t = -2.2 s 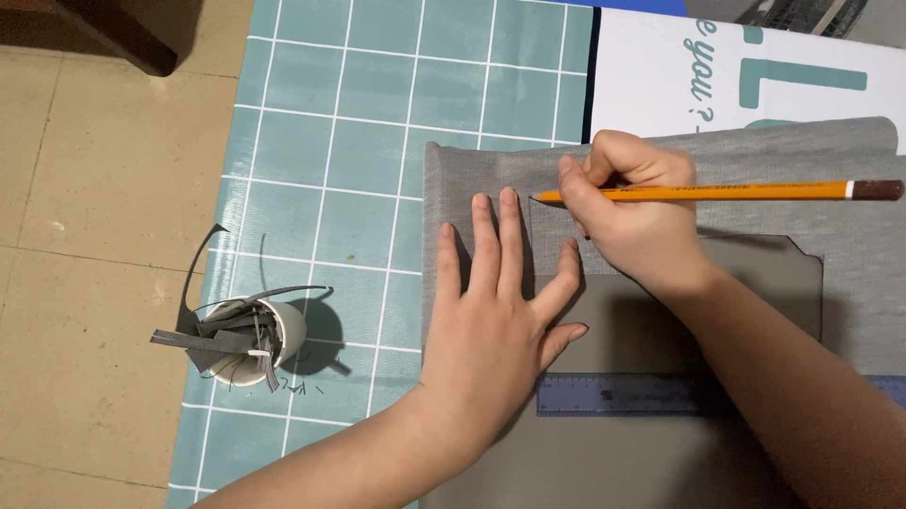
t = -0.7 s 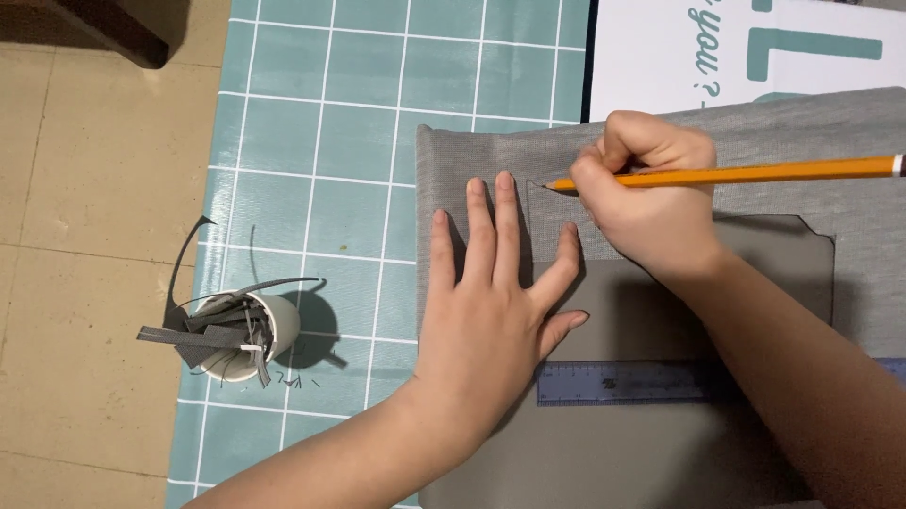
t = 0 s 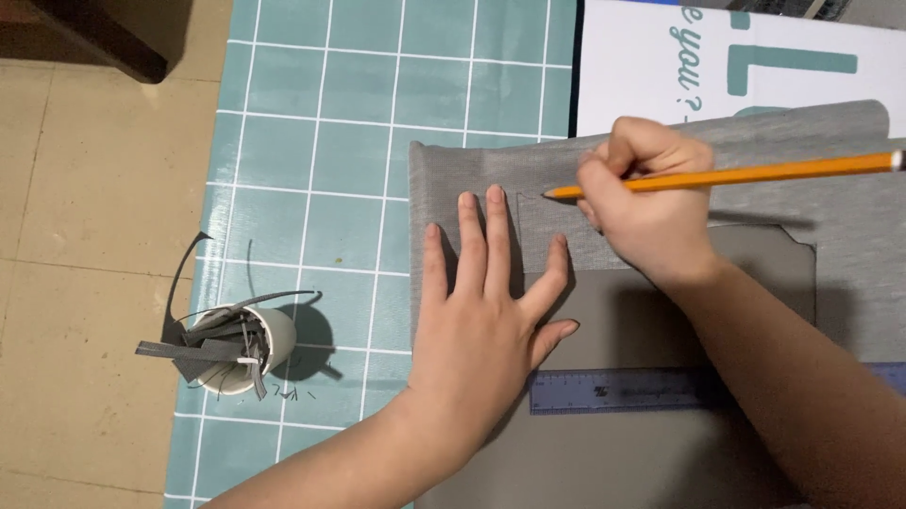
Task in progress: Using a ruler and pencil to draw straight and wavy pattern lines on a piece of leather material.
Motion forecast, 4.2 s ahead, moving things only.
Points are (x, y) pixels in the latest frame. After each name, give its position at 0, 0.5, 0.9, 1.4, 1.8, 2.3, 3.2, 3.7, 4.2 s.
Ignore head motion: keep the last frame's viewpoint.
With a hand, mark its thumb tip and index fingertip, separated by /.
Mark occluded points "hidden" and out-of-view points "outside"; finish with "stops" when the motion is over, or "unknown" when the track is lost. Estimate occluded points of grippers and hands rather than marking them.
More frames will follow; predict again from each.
orange pencil: (722, 177) (710, 178) (688, 216) (716, 182) (711, 180) (710, 175) (717, 174) (724, 171) (764, 135)
right hand: (586, 157)/(631, 195) (570, 144)/(615, 183) (549, 155)/(591, 160) (555, 151)/(602, 203) (558, 153)/(605, 200) (576, 158)/(613, 198) (594, 147)/(634, 191) (599, 153)/(637, 191) (640, 113)/(686, 149)

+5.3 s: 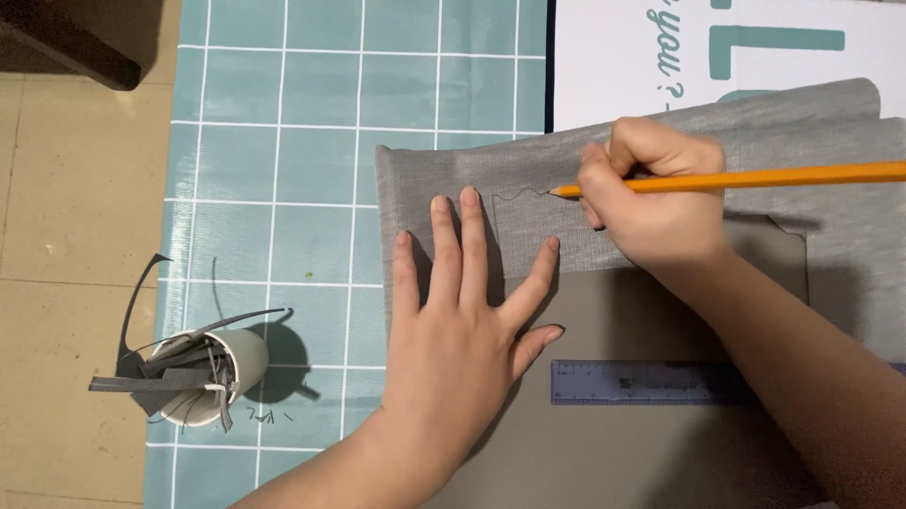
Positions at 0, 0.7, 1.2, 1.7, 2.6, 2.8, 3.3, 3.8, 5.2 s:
orange pencil: (729, 180) (728, 171) (731, 172) (737, 166) (780, 170) (776, 169) (773, 172) (776, 174) (791, 167)
right hand: (585, 150)/(637, 201) (603, 132)/(656, 184) (615, 146)/(672, 188) (623, 144)/(675, 188) (625, 137)/(671, 194) (621, 140)/(665, 195) (631, 132)/(679, 190) (650, 136)/(704, 188) (678, 134)/(729, 183)

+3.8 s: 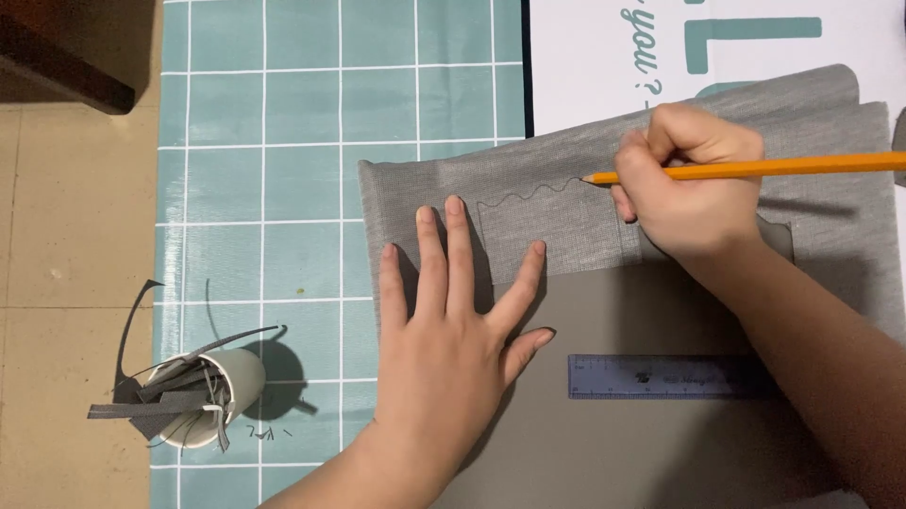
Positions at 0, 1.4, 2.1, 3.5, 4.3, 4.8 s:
orange pencil: (750, 168) (766, 161) (769, 146) outside outside outside
translucent blue ruler: (764, 378) (764, 378) (764, 378) (764, 378) (735, 385) (747, 390)
large gray leather sheet: (638, 318) (638, 318) (638, 318) (631, 328) (658, 341) (651, 330)
left hand: (556, 331)/(540, 241) (556, 330)/(539, 240) (555, 328)/(539, 239) (558, 346)/(545, 303) (449, 252)/(427, 200) (446, 245)/(413, 187)
right hand: (626, 137)/(681, 186) (655, 133)/(705, 179) (671, 133)/(721, 166) (769, 267)/(762, 266) (646, 443)/(657, 430) (650, 443)/(665, 431)

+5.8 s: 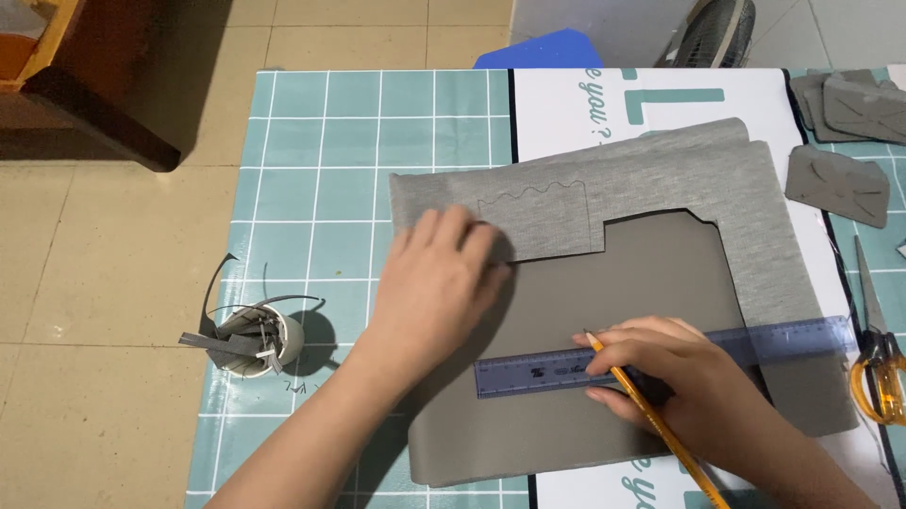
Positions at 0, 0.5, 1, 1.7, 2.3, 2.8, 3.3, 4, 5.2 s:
orange pencil: (660, 424) (702, 396) (742, 183) (614, 184) (776, 111) (726, 390) (698, 403) (701, 419) (715, 379)
translucent blue ruler: (665, 356) (674, 350) (674, 350) (674, 350) (674, 350) (681, 343) (679, 348) (686, 353) (602, 292)
left hand: (504, 268)/(490, 246) (545, 316)/(545, 254) (568, 332)/(559, 274) (576, 334)/(545, 267) (568, 329)/(546, 271) (545, 286)/(524, 290) (574, 318)/(550, 244) (499, 267)/(507, 250) (416, 333)/(426, 309)
right hand: (593, 402)/(596, 375) (614, 351)/(618, 314) (660, 143)/(656, 147) (515, 157)/(549, 197) (698, 66)/(713, 91) (650, 382)/(655, 350) (628, 384)/(640, 366) (623, 384)/(636, 377) (658, 351)/(679, 327)

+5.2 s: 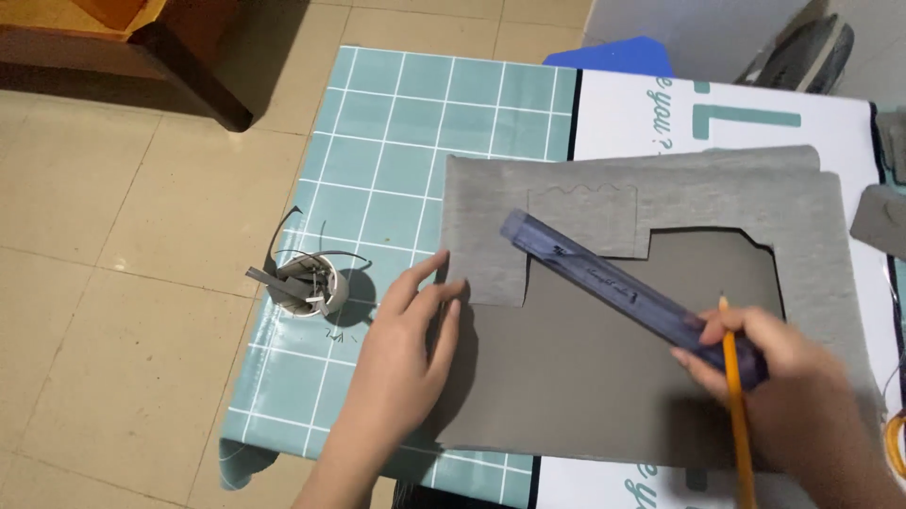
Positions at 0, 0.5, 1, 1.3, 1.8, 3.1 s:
orange pencil: (736, 403) (674, 406) (725, 348) (718, 349) (719, 352) (712, 368)
translucent blue ruler: (634, 298) (583, 324) (629, 271) (628, 272) (637, 266) (646, 277)
left hand: (450, 302)/(461, 283) (452, 299)/(461, 304) (555, 365)/(543, 302) (559, 370)/(541, 295) (561, 369)/(549, 296) (561, 365)/(555, 299)
right hand: (682, 366)/(708, 346) (625, 365)/(646, 355) (677, 309)/(693, 297) (669, 308)/(686, 289) (668, 301)/(685, 290) (684, 309)/(682, 307)

